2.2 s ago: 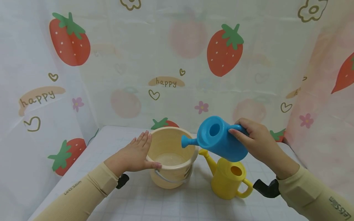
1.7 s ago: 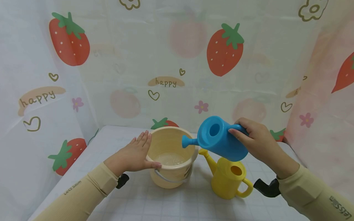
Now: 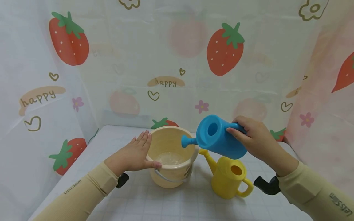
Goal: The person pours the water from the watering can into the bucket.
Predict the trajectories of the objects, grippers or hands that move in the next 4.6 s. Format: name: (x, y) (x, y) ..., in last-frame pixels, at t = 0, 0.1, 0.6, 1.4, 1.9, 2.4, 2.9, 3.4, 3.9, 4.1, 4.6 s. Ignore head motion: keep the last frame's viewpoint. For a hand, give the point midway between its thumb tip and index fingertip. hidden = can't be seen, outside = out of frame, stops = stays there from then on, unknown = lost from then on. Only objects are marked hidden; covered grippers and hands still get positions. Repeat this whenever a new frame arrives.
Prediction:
blue watering can: (222, 138) (221, 138) (219, 140) (219, 139) (218, 139) (218, 139) (217, 137) (215, 136) (214, 135) (213, 134) (211, 134)
right hand: (222, 129) (222, 129) (218, 131) (218, 131) (218, 132) (217, 132) (216, 132) (214, 131) (213, 131) stops

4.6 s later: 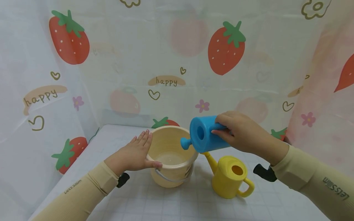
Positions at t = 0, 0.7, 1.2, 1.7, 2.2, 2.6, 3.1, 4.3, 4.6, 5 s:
blue watering can: (211, 134) (211, 133) (211, 133) (212, 132) (213, 132) (213, 132) (216, 134) (224, 140) (225, 143) (230, 142)
right hand: (211, 132) (211, 133) (211, 134) (212, 134) (212, 135) (213, 135) (217, 133) (231, 128) (234, 130) (241, 130)

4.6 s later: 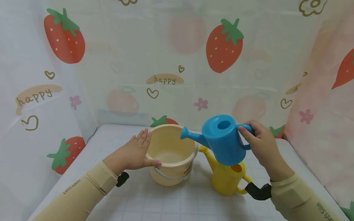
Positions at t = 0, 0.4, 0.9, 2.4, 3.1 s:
blue watering can: (225, 141) (229, 140) (242, 140) (273, 176) (272, 180)
right hand: (233, 127) (241, 128) (255, 131) (284, 177) (282, 183)

